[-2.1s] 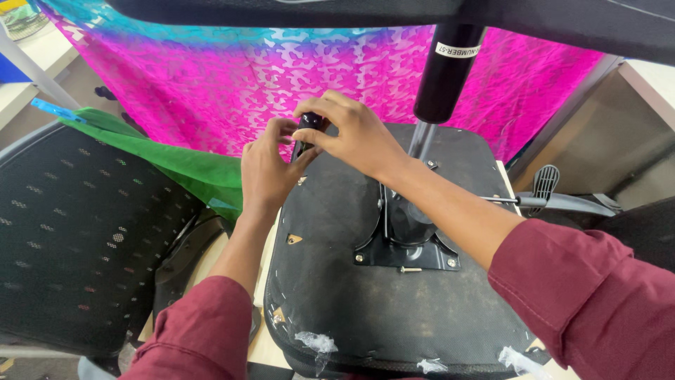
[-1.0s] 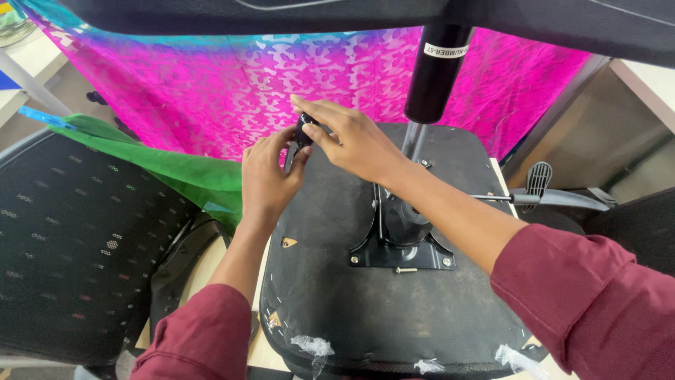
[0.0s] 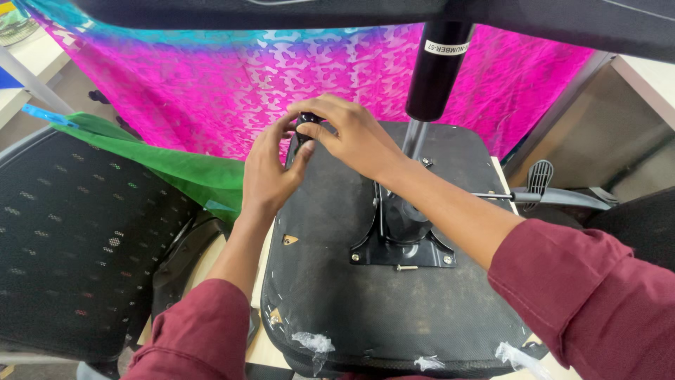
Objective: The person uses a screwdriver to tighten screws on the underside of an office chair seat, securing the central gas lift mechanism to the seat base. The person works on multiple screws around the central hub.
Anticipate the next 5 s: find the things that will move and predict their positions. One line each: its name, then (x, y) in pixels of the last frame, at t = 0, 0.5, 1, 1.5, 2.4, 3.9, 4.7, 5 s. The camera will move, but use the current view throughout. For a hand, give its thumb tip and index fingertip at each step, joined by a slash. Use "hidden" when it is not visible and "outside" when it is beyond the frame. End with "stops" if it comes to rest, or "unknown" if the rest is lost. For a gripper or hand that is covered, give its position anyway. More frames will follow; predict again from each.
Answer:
left hand: (310, 147)/(292, 116) (313, 152)/(291, 128) (312, 147)/(293, 120) (314, 146)/(293, 124) (310, 147)/(294, 124) (314, 150)/(293, 131) (314, 145)/(296, 126) (312, 153)/(292, 132)
right hand: (297, 131)/(290, 106) (299, 136)/(301, 113) (294, 133)/(298, 112) (293, 126)/(296, 100) (298, 121)/(289, 100) (304, 127)/(294, 104) (298, 119)/(287, 93) (300, 132)/(298, 112)

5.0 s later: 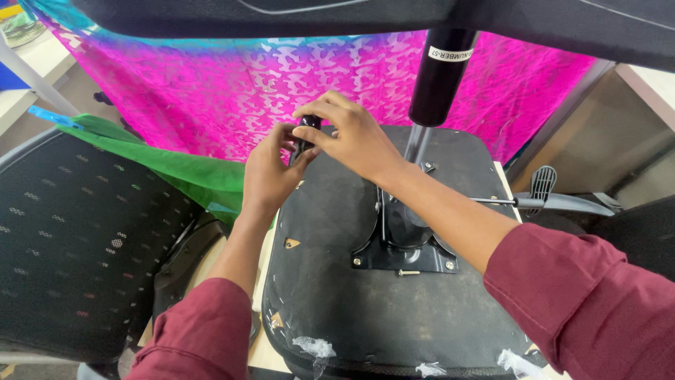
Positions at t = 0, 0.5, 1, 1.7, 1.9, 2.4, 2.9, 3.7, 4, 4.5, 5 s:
left hand: (315, 156)/(295, 135) (310, 147)/(296, 124) (312, 147)/(297, 121) (314, 151)/(296, 128) (314, 148)/(293, 113) (314, 152)/(294, 125) (309, 147)/(297, 124) (318, 157)/(296, 133) (308, 153)/(295, 128) (309, 152)/(287, 124) (321, 213)/(273, 182)
right hand: (303, 136)/(301, 116) (301, 125)/(291, 97) (302, 127)/(286, 106) (301, 127)/(296, 109) (302, 129)/(294, 111) (301, 132)/(297, 110) (305, 128)/(294, 107) (302, 144)/(305, 118) (297, 134)/(297, 106) (296, 134)/(294, 113) (286, 141)/(303, 122)

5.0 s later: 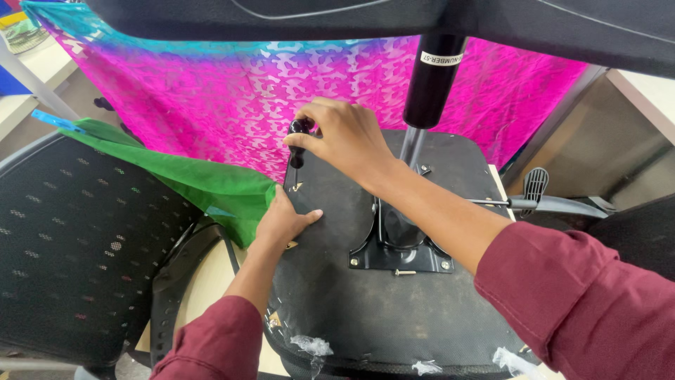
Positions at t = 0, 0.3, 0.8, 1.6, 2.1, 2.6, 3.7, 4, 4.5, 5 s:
black-handled screwdriver: (297, 152) (299, 151) (314, 147) (328, 171) (330, 174) (330, 175) (302, 186) stops
silver screw: (405, 272) (405, 272) (405, 272) (402, 281) (280, 231) (278, 242) (282, 232) (284, 233) stops
left hand: (321, 215)/(273, 184) (325, 212)/(276, 188) (320, 203)/(291, 183) (403, 284)/(391, 277) (289, 229)/(285, 225) (288, 241)/(285, 236) (291, 234)/(282, 232) (291, 236)/(283, 235) (290, 236)/(285, 226) (290, 235)/(283, 224)
right hand: (285, 143)/(302, 125) (285, 138)/(311, 127) (307, 123)/(328, 117) (319, 144)/(339, 135) (315, 163)/(328, 137) (317, 162)/(328, 133) (300, 175)/(302, 135) (301, 176)/(301, 139) (303, 170)/(302, 135) (301, 169)/(299, 136)

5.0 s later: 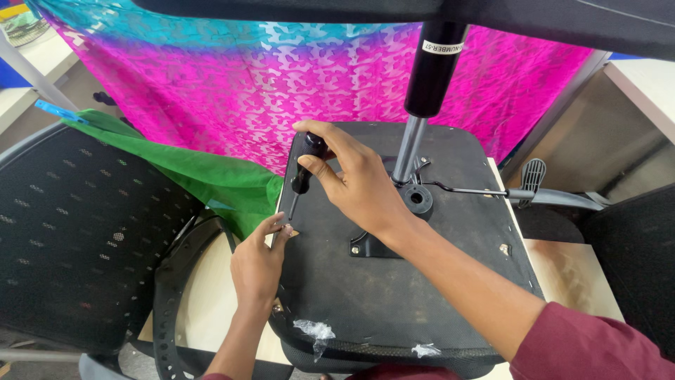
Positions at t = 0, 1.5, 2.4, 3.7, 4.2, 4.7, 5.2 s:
black-handled screwdriver: (303, 177) (297, 177) (290, 184) (290, 187) (290, 185) (284, 191) (282, 188)
left hand: (289, 228)/(281, 217) (288, 233)/(282, 221) (290, 235)/(284, 224) (288, 235)/(283, 224) (288, 236)/(284, 226) (301, 221)/(280, 208) (295, 207)/(280, 191)
right hand: (299, 160)/(297, 126) (292, 161)/(291, 126) (283, 175)/(276, 135) (284, 176)/(277, 136) (280, 171)/(273, 132) (265, 176)/(257, 147) (270, 162)/(252, 136)

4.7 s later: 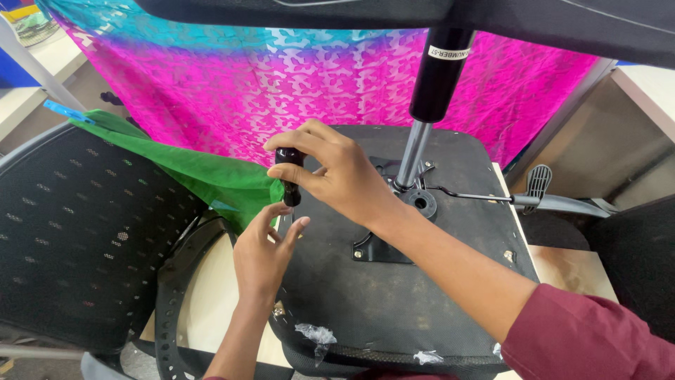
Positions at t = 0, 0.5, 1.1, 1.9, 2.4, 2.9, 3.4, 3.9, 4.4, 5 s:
left hand: (307, 221)/(285, 207) (301, 206)/(286, 191) (293, 214)/(288, 185) (300, 230)/(296, 219) (300, 232)/(293, 215) (301, 231)/(291, 216) (302, 232)/(291, 215) (302, 236)/(292, 217) (309, 216)/(271, 193) (294, 188)/(276, 170)
right hand: (273, 175)/(266, 146) (279, 162)/(261, 135) (277, 167)/(257, 134) (277, 181)/(269, 154) (281, 156)/(259, 121) (280, 172)/(270, 151) (280, 158)/(259, 132) (284, 180)/(274, 158) (276, 154)/(253, 119) (276, 160)/(253, 137)

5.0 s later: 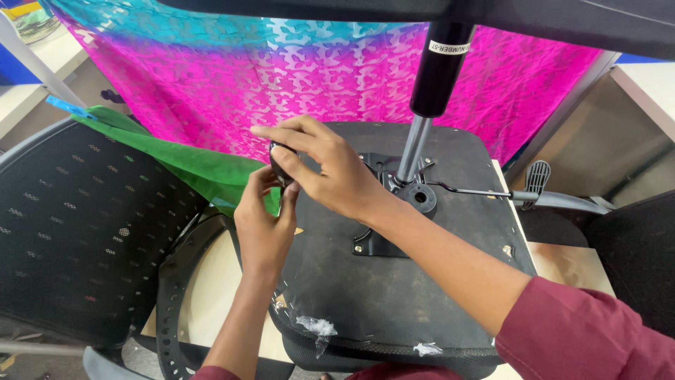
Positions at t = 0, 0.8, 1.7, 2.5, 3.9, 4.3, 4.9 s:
left hand: (295, 183)/(277, 165) (298, 191)/(275, 162) (297, 189)/(283, 177) (296, 187)/(273, 163) (294, 192)/(261, 168) (294, 189)/(273, 174) (294, 193)/(270, 169)
right hand: (277, 154)/(255, 131) (275, 157)/(253, 126) (275, 161)/(253, 137) (274, 155)/(253, 130) (265, 169)/(249, 143) (274, 175)/(262, 154) (272, 164)/(252, 136)

